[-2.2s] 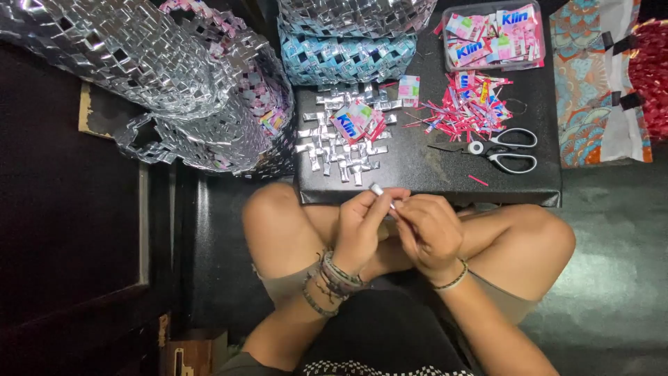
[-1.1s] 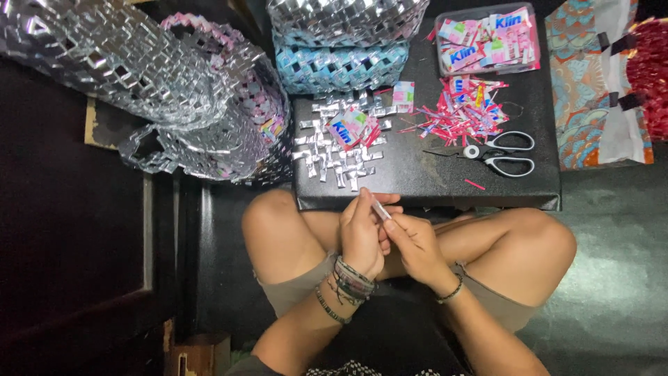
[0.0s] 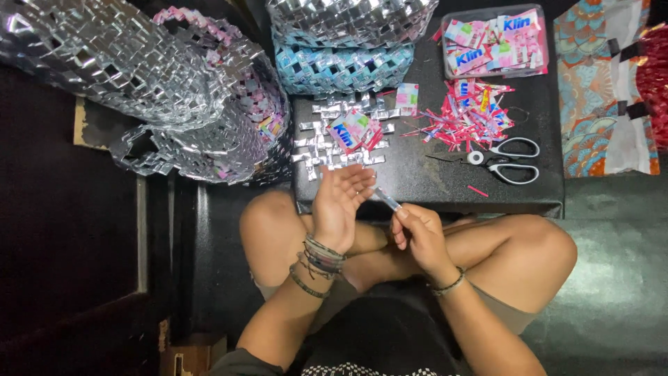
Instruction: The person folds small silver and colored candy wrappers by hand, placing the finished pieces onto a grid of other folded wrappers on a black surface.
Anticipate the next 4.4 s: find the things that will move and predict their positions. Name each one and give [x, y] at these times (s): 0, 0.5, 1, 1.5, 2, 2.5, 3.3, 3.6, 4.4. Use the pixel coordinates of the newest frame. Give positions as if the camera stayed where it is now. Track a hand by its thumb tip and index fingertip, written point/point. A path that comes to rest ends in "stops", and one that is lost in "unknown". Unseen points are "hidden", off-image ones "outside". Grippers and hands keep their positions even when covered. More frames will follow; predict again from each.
folded silver wrapper strip: [387, 200] [409, 196] [403, 208] [329, 187] hidden hidden hidden hidden hidden
pink Klin wrapper with silver inside: [343, 135] [343, 135] [343, 135] [343, 135] [343, 135] [343, 135] [343, 127] [340, 129] [376, 185]
left hand: [321, 167]/[359, 167] [402, 211]/[396, 208] [398, 219]/[391, 232] [348, 178]/[338, 174] [349, 156]/[332, 131] [340, 150]/[327, 128] [340, 151]/[325, 134] [340, 153]/[324, 136] [375, 181]/[376, 189]
right hand: [400, 209]/[397, 232] [414, 195]/[411, 208] [414, 193]/[404, 214] [443, 168]/[444, 166] [419, 102]/[422, 93] outside [340, 145]/[349, 111] [342, 141]/[348, 107] [386, 180]/[388, 208]

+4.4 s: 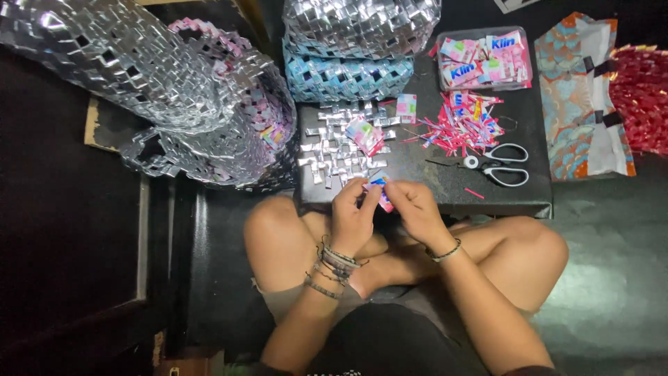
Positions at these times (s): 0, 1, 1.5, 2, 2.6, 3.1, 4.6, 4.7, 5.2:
pink Klin wrapper with silver inside: [380, 191] [381, 217] [377, 214] [382, 204] [376, 220] [394, 214] [381, 240] [380, 243] [388, 231]
left hand: [379, 187]/[380, 194] [386, 207]/[370, 229] [380, 201]/[365, 224] [379, 210]/[375, 216] [370, 209]/[364, 202] [394, 218]/[387, 221] [368, 229]/[371, 244] [370, 230]/[372, 243] [381, 228]/[383, 230]
right hand: [389, 186]/[391, 213] [387, 212]/[390, 212] [375, 220]/[380, 230] [397, 204]/[392, 219] [370, 246]/[387, 231] [395, 208]/[399, 199] [401, 238]/[384, 247] [389, 247]/[383, 233] [393, 229]/[390, 212]

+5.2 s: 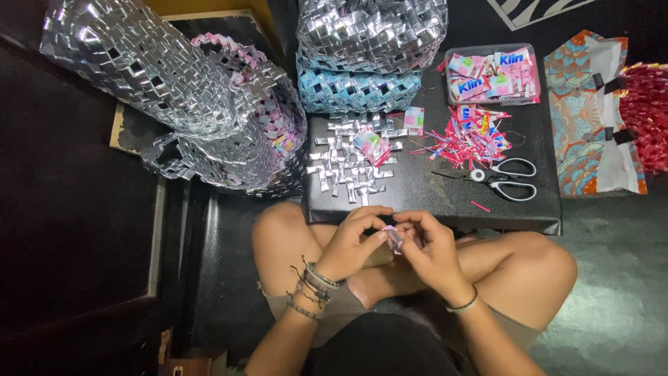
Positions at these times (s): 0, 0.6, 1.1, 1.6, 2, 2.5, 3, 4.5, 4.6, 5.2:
pink Klin wrapper with silver inside: [394, 239] [386, 244] [378, 245] [379, 237] [386, 235] [383, 242] [393, 214] [392, 227] [394, 229] [388, 217]
left hand: [387, 236]/[388, 238] [378, 241]/[382, 239] [369, 236]/[374, 240] [369, 228]/[371, 228] [381, 217]/[382, 202] [388, 217]/[397, 204] [395, 226]/[384, 224] [394, 227]/[383, 235] [398, 233]/[387, 237] [389, 232]/[383, 233]
right hand: [399, 237]/[396, 220] [392, 241]/[388, 225] [383, 247]/[379, 232] [393, 233]/[393, 221] [400, 237]/[394, 207] [399, 241]/[389, 203] [405, 226]/[410, 192] [400, 226]/[410, 192] [405, 220]/[410, 189] [390, 232]/[405, 193]

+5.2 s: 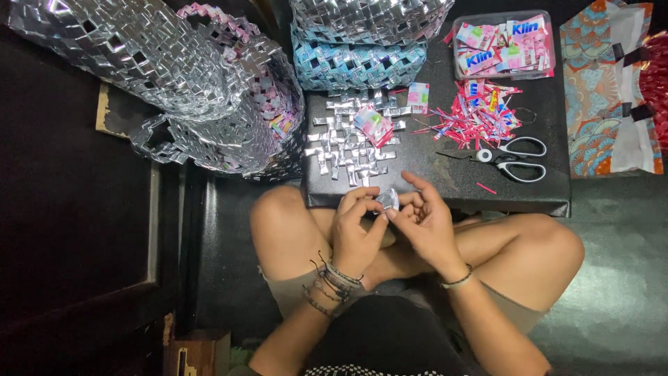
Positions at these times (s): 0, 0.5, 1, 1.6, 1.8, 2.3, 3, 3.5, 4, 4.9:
pink Klin wrapper with silver inside: [387, 200] [379, 206] [381, 209] [390, 207] [388, 200] [391, 204] [389, 205] [391, 216] [385, 209] [392, 213]
left hand: [388, 215]/[382, 216] [375, 205]/[375, 219] [376, 204]/[373, 217] [386, 213]/[381, 221] [383, 206]/[382, 215] [397, 215]/[385, 222] [380, 206]/[388, 213] [387, 207]/[382, 219] [379, 205]/[372, 207] [387, 215]/[380, 210]
right hand: [390, 215]/[406, 175] [392, 218]/[388, 178] [390, 219]/[379, 189] [404, 203]/[408, 177] [391, 210]/[403, 179] [407, 202]/[406, 178] [403, 214]/[406, 190] [400, 218]/[402, 199] [395, 209]/[390, 206] [391, 213]/[385, 196]

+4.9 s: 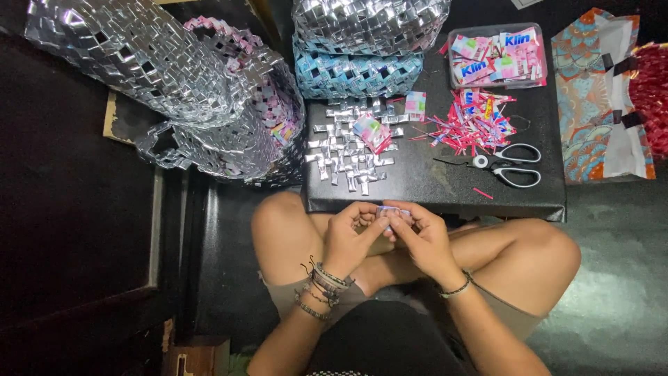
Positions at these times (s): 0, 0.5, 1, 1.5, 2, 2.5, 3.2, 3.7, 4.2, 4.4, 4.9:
left hand: [388, 220]/[381, 214] [383, 213]/[382, 207] [376, 210]/[380, 204] [395, 217]/[388, 206] [389, 214]/[389, 214] [380, 212]/[389, 213] [386, 218]/[389, 213] [382, 220]/[385, 217] [388, 217]/[395, 208] [384, 215]/[388, 198] [389, 208]/[390, 204]
right hand: [392, 218]/[386, 201] [392, 221]/[388, 200] [412, 213]/[396, 197] [404, 214]/[398, 195] [401, 218]/[399, 200] [403, 215]/[398, 203] [405, 217]/[396, 208] [410, 224]/[399, 226] [402, 218]/[397, 209] [401, 215]/[398, 215] [392, 212]/[393, 211]

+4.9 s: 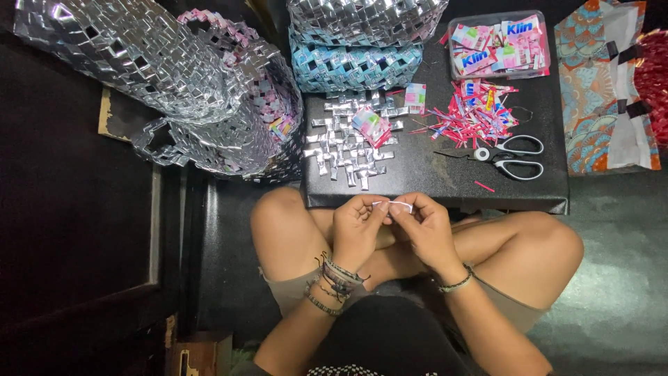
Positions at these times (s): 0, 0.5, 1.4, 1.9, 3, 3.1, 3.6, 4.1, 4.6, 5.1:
pink Klin wrapper with silver inside: [392, 206] [391, 203] [395, 205] [392, 205] [384, 204] [383, 205] [389, 209] [388, 213] [384, 228] [384, 226]
left hand: [386, 205]/[388, 201] [380, 196]/[386, 202] [387, 203]/[389, 210] [372, 198]/[382, 207] [375, 207]/[377, 215] [376, 208]/[378, 216] [381, 213]/[384, 222] [372, 216]/[378, 213] [372, 211]/[387, 213] [376, 206]/[382, 209]
right hand: [390, 209]/[391, 208] [404, 198]/[401, 205] [400, 201]/[400, 215] [414, 195]/[395, 215] [398, 211]/[408, 204] [394, 211]/[401, 207] [400, 208]/[397, 215] [399, 211]/[401, 223] [394, 230]/[398, 236] [390, 244]/[396, 245]

